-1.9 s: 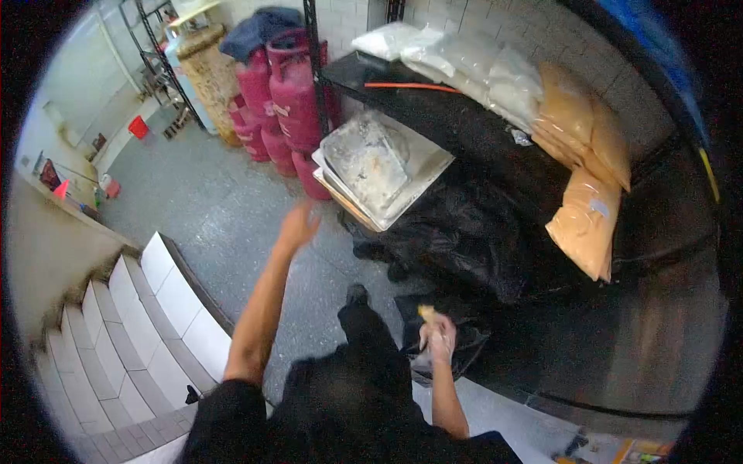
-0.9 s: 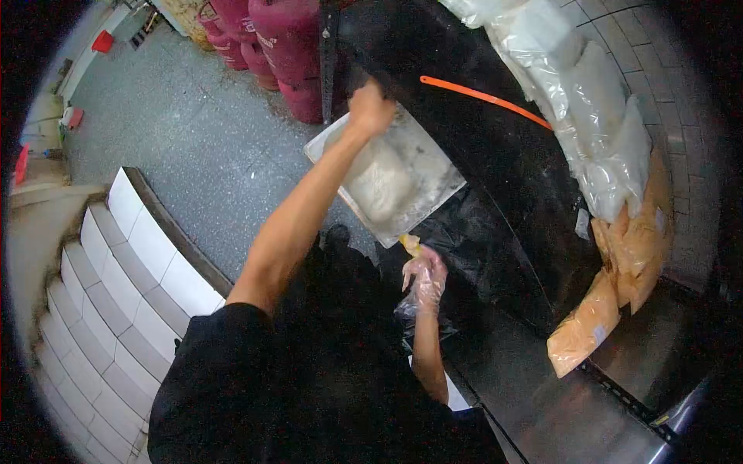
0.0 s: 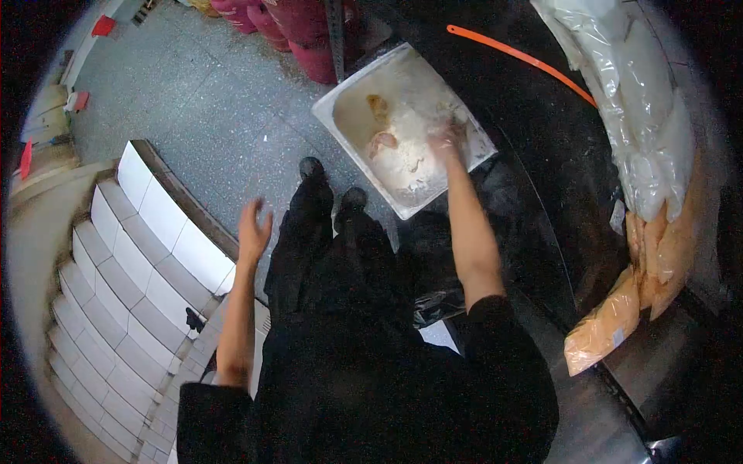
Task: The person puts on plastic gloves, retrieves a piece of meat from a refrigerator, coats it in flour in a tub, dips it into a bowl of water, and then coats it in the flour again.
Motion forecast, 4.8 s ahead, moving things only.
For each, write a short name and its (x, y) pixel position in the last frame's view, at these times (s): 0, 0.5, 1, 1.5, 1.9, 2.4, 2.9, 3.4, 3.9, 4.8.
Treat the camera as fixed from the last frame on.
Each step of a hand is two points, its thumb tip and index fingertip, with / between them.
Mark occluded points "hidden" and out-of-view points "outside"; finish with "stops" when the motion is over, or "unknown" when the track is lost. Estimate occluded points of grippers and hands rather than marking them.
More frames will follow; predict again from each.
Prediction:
raw chicken pieces: (380, 122) (380, 122) (380, 122) (376, 119) (365, 111) hidden hidden hidden hidden hidden
left hand: (269, 214)/(260, 200) (271, 288)/(276, 285) (260, 283)/(264, 276) (260, 273)/(261, 268) (260, 282)/(265, 279) (261, 275)/(269, 271) (262, 271)/(265, 268) (257, 277)/(270, 276) (266, 277)/(270, 272) (269, 275)/(274, 272)
right hand: (427, 132)/(438, 119) (402, 137)/(403, 132) (428, 133)/(454, 131) (368, 133)/(402, 122) (374, 120)/(379, 115) (371, 155)/(398, 139) (391, 142)/(405, 134) (372, 154)/(384, 141) (406, 145)/(407, 136) (399, 157)/(404, 137)

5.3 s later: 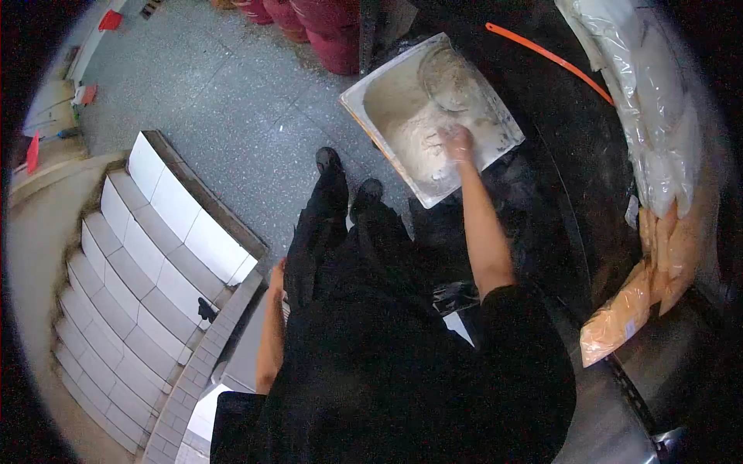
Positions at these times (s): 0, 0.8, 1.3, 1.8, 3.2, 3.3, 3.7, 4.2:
raw chicken pieces: hidden (451, 128) (404, 139) (463, 315) hidden hidden (359, 456) outside
left hand: (289, 261)/(293, 258) (282, 250)/(282, 244) (250, 203)/(252, 199) (266, 164)/(267, 162) (430, 421)/(432, 417) (426, 435)/(428, 432) (423, 432)/(423, 430) (423, 449)/(424, 446)
right hand: (438, 132)/(448, 125) (446, 128)/(451, 122) (401, 143)/(400, 135) (456, 330)/(464, 329) (350, 437)/(347, 435) (345, 422)/(343, 420) (359, 458)/(356, 457) outside

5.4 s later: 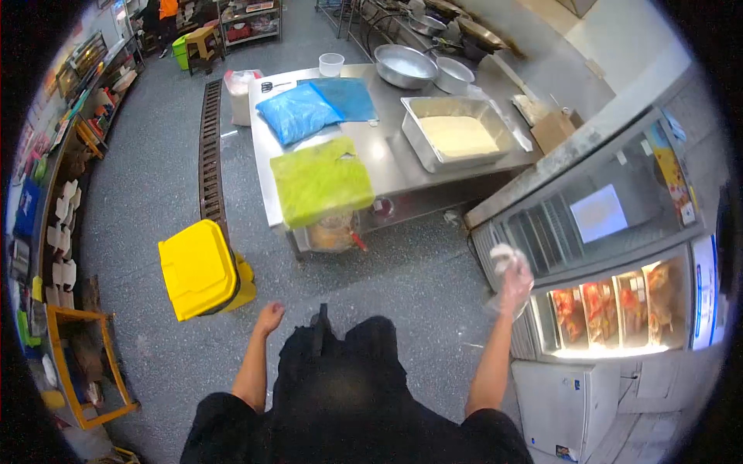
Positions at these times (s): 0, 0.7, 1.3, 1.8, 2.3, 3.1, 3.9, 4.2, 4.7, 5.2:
raw chicken pieces: (503, 256) (413, 62) (402, 68) (401, 66) (402, 66) (292, 229) outside outside outside hidden
left hand: (282, 314)/(280, 311) (386, 309)/(389, 314) (406, 283)/(404, 285) (408, 271)/(403, 276) (408, 278)/(404, 282) (424, 406)/(426, 407) outside outside outside unknown
right hand: (514, 261)/(517, 255) (415, 57)/(415, 59) (400, 68)/(400, 69) (401, 63)/(401, 64) (403, 60)/(403, 59) (300, 213)/(296, 208) unknown

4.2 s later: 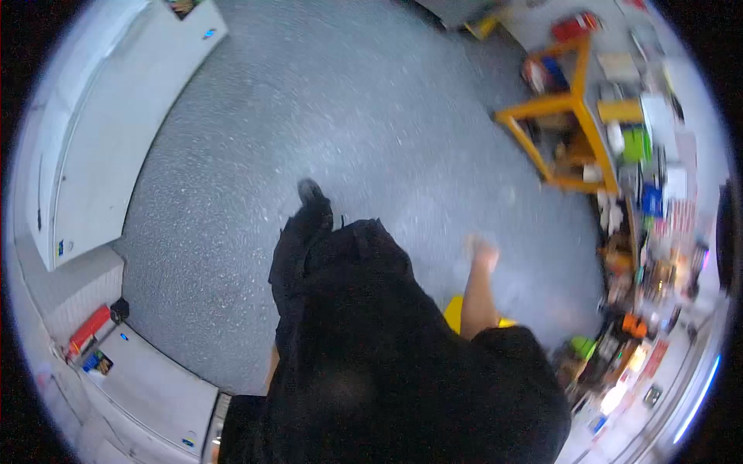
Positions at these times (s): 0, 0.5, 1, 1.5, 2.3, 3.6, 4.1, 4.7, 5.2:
raw chicken pieces: (474, 244) (414, 115) hidden hidden hidden hidden hidden hidden hidden
left hand: (280, 331)/(277, 330) (199, 54)/(200, 59) outside unknown
right hand: (475, 243)/(481, 244) (408, 113)/(416, 119) unknown

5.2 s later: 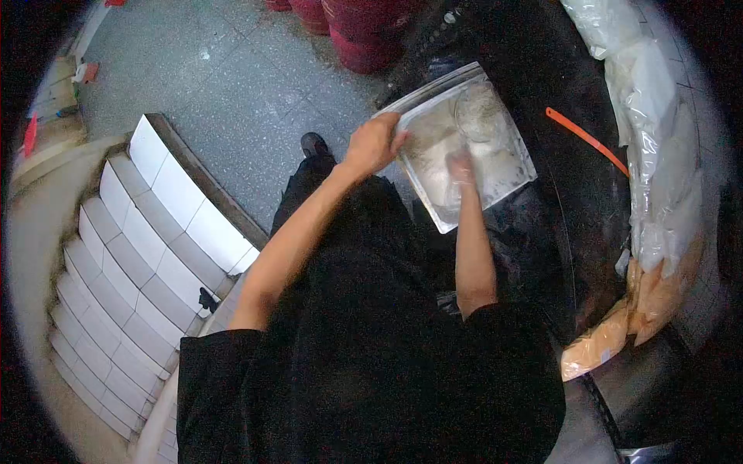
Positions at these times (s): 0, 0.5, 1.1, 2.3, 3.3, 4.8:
raw chicken pieces: hidden (416, 141) hidden (417, 142) (453, 140) (426, 154)
right hand: (450, 147)/(452, 143) (417, 138)/(421, 134) (421, 151)/(424, 148) (415, 154)/(414, 149) (443, 151)/(454, 138) (414, 160)/(421, 147)

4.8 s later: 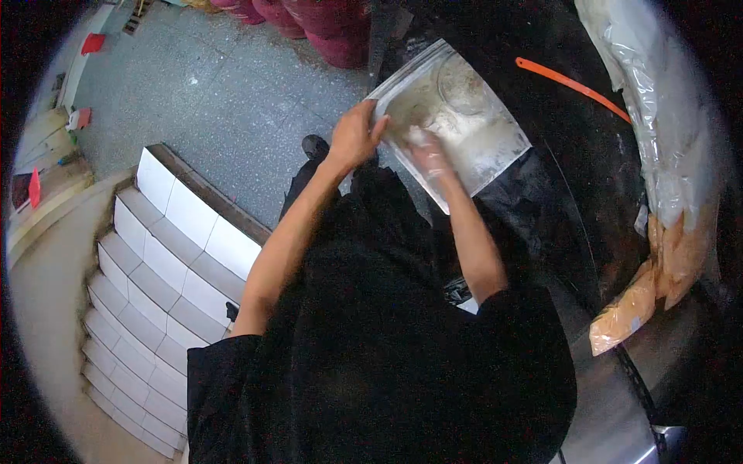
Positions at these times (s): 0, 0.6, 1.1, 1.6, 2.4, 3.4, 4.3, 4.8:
raw chicken pieces: (417, 136) (442, 129) (460, 126) (420, 135) hidden (451, 150) (457, 145) hidden
right hand: (406, 144)/(411, 129) (398, 130)/(402, 126) (442, 134)/(447, 124) (414, 144)/(416, 129) (432, 158)/(428, 147) (443, 166)/(444, 142) (448, 162)/(453, 144) (455, 163)/(460, 154)

